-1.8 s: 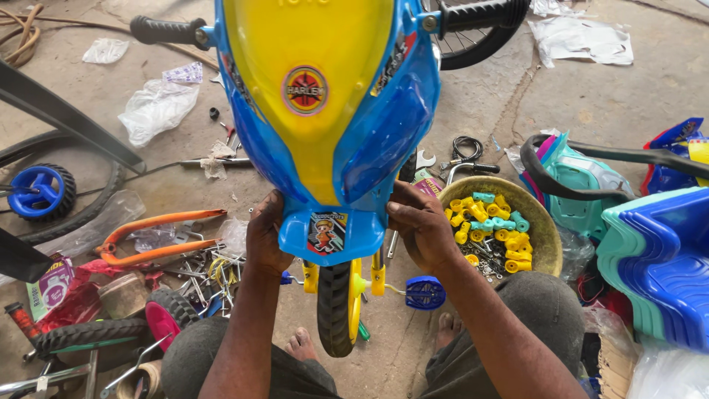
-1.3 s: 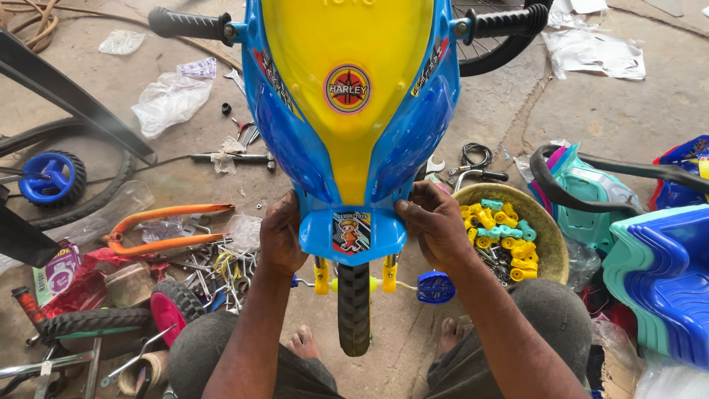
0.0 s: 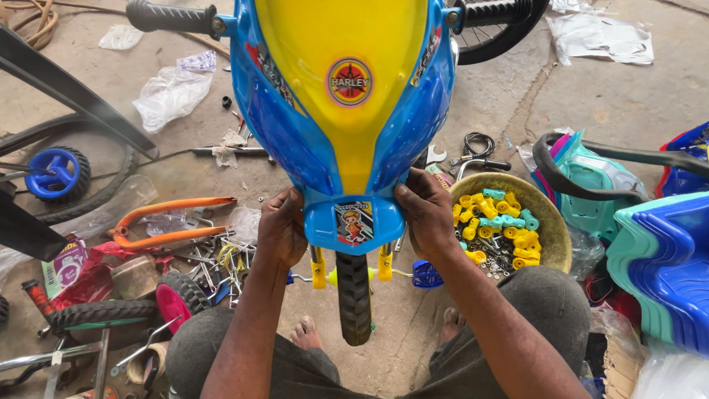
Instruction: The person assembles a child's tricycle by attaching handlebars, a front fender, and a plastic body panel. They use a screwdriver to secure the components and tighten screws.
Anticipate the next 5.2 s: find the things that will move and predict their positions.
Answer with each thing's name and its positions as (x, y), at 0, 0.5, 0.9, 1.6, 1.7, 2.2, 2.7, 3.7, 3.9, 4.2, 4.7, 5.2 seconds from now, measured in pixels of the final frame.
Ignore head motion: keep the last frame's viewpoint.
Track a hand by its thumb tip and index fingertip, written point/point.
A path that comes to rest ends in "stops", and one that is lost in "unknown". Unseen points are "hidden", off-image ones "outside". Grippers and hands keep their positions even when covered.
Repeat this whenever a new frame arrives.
child's tricycle with blue and yellow front panel: (349, 116) (348, 114) (348, 118) (363, 114) (361, 109) (357, 126) (357, 119) (357, 128) (354, 126) (356, 127) (354, 123) (350, 129)
left hand: (291, 191)/(309, 195) (294, 186)/(314, 184) (295, 194)/(311, 194) (317, 192)/(324, 180) (312, 190)/(323, 178) (292, 188)/(315, 186) (293, 182)/(315, 178) (306, 187)/(309, 190) (300, 189)/(301, 193) (299, 188)/(303, 189) (296, 189)/(297, 186) (300, 198)/(317, 185)
right hand: (400, 186)/(394, 169) (404, 188)/(387, 172) (392, 187)/(383, 170) (397, 178)/(391, 167) (395, 176)/(387, 165) (394, 187)/(385, 171) (401, 176)/(389, 171) (407, 177)/(401, 180) (413, 175)/(394, 173) (414, 179)/(395, 172) (408, 182)/(396, 179) (406, 183)/(399, 187)

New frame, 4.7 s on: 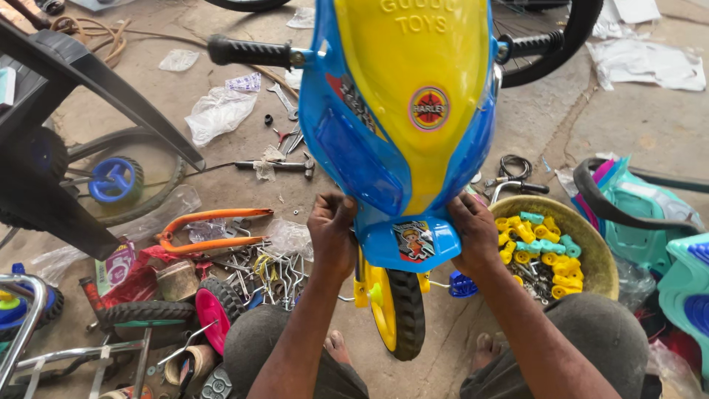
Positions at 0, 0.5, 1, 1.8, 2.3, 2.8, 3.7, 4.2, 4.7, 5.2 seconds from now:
child's tricycle with blue and yellow front panel: (404, 139) (399, 144) (404, 137) (402, 141) (398, 134) (394, 132) (381, 169) (373, 166) (383, 161) (385, 161)
left hand: (346, 200)/(345, 197) (350, 210)/(364, 198) (359, 212)/(369, 199) (353, 209)/(368, 200) (352, 208)/(365, 195) (352, 207)/(362, 195) (361, 212)/(370, 201) (362, 212)/(367, 202) (365, 212)/(369, 207) (366, 211)/(368, 199)
right hand: (455, 199)/(442, 195) (453, 200)/(445, 203) (455, 197)/(442, 186) (442, 201)/(433, 188) (438, 196)/(427, 185) (436, 196)/(426, 183) (509, 215)/(504, 210) (534, 286)/(527, 277) (502, 289)/(490, 275) (499, 281)/(502, 275)

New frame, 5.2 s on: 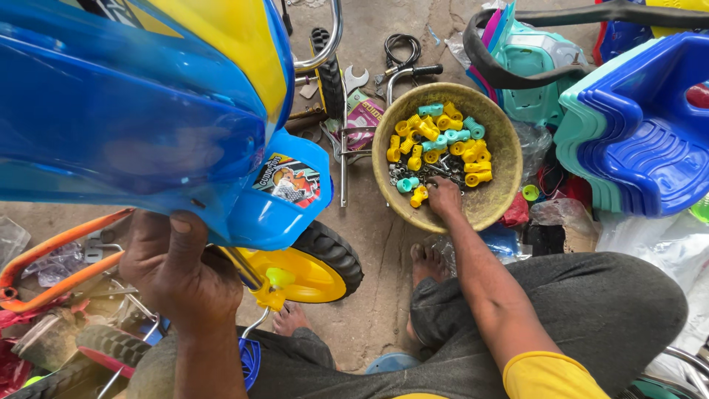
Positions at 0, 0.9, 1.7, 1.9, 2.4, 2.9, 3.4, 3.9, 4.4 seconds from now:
child's tricycle with blue and yellow front panel: (177, 111) (191, 113) (190, 66) (188, 66) (188, 71) (215, 38) (210, 56) (196, 56) (198, 72)
left hand: (179, 216)/(187, 184) (183, 217)/(180, 182) (125, 227)/(177, 181) (135, 226)/(185, 186) (191, 173)/(214, 179) (166, 175)/(190, 174) (169, 162)/(188, 162) (177, 166)/(194, 169) (184, 175)/(196, 172)
right hand: (423, 181)/(424, 172) (450, 181)/(451, 171) (441, 126)/(442, 116) (292, 215)/(280, 202) (204, 228)/(194, 221) (256, 223)/(253, 226) (245, 259)/(236, 259) (241, 256)/(234, 257) (248, 234)/(247, 203)

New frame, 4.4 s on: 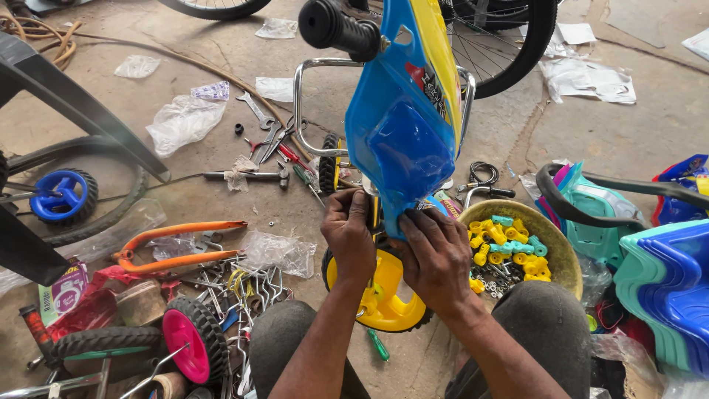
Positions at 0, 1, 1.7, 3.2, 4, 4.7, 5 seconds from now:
child's tricycle with blue and yellow front panel: (404, 139) (398, 130) (389, 135) (366, 138) stops
left hand: (359, 193)/(364, 195) (383, 209)/(372, 193) (384, 212)/(372, 206) (373, 206)/(352, 203) (370, 206)/(353, 203) (365, 212)/(351, 203) (360, 211)/(349, 202)
right hand: (392, 238)/(404, 216) (392, 229)/(398, 207) (391, 238)/(397, 211) (410, 200)/(390, 200) (403, 214)/(432, 196) (363, 206)/(435, 151) (365, 208)/(433, 157)

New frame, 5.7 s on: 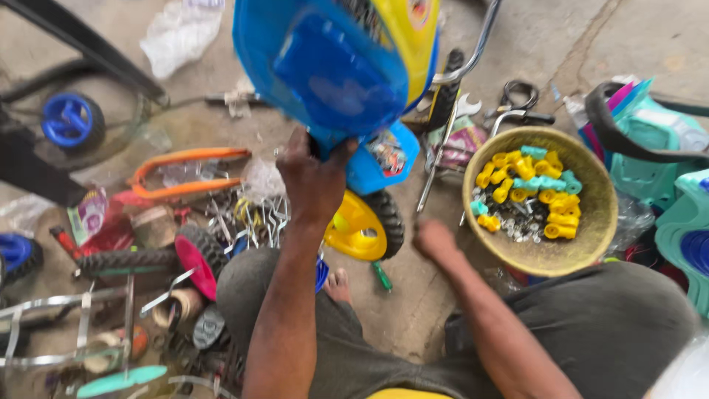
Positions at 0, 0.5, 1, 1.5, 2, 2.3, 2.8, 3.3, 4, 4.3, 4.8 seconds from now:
child's tricycle with blue and yellow front panel: (343, 78) (343, 63) (332, 65) (335, 67) (335, 61) (328, 60) (330, 60) (329, 62) (321, 62) stops
green-handled screwdriver: (380, 274) (399, 246) (427, 192) (376, 185) (358, 184) (368, 179) (360, 196) (366, 192) (353, 210) (365, 203) (375, 194)
left hand: (352, 142)/(329, 139) (341, 138)/(324, 131) (333, 142)/(316, 133) (333, 141)/(317, 135) (333, 141)/(315, 135) (331, 138)/(315, 133) (329, 142)/(308, 138) (332, 142)/(313, 131) (328, 143)/(307, 136) stops
right hand: (415, 234)/(415, 227) (400, 253)/(397, 244) (458, 242)/(451, 199) (413, 237)/(410, 198) (417, 240)/(397, 199) (405, 221)/(394, 184) (387, 246)/(390, 209) (398, 234)/(393, 199) (371, 244)/(356, 224) (380, 243)/(370, 217) (398, 239)/(400, 199)

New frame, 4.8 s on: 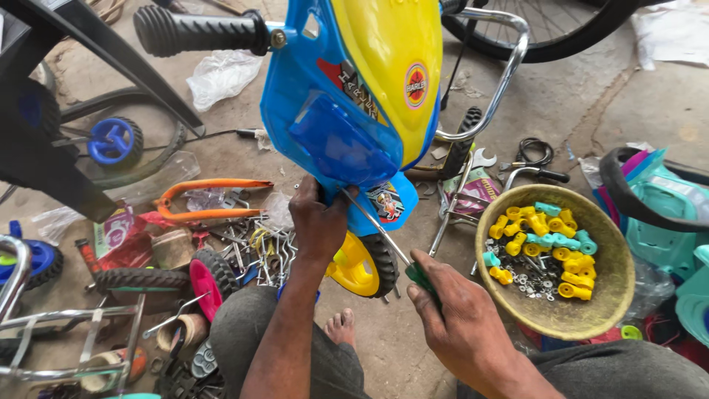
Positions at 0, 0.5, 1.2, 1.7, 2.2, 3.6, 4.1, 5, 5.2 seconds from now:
child's tricycle with blue and yellow front panel: (354, 116) (362, 116) (359, 113) (359, 114) (357, 114) (358, 121) (340, 155) stops
green-handled screwdriver: (402, 256) (405, 252) (408, 222) (389, 246) (419, 242) (401, 253) (401, 285) (376, 272) (368, 275)
left hand: (354, 189)/(335, 185) (356, 186)/(338, 182) (355, 183)/(338, 182) (355, 183)/(336, 183) (353, 185)/(336, 184) (351, 189)/(333, 187) (335, 215)/(321, 206) (339, 212)/(329, 202) (340, 212)/(327, 204)
right hand: (415, 292)/(419, 251) (421, 278)/(420, 249) (425, 238)/(417, 208) (397, 273)/(392, 249) (431, 269)/(430, 237) (423, 291)/(420, 252) (415, 316)/(417, 284) (395, 322)/(395, 279) (385, 325)/(388, 283)

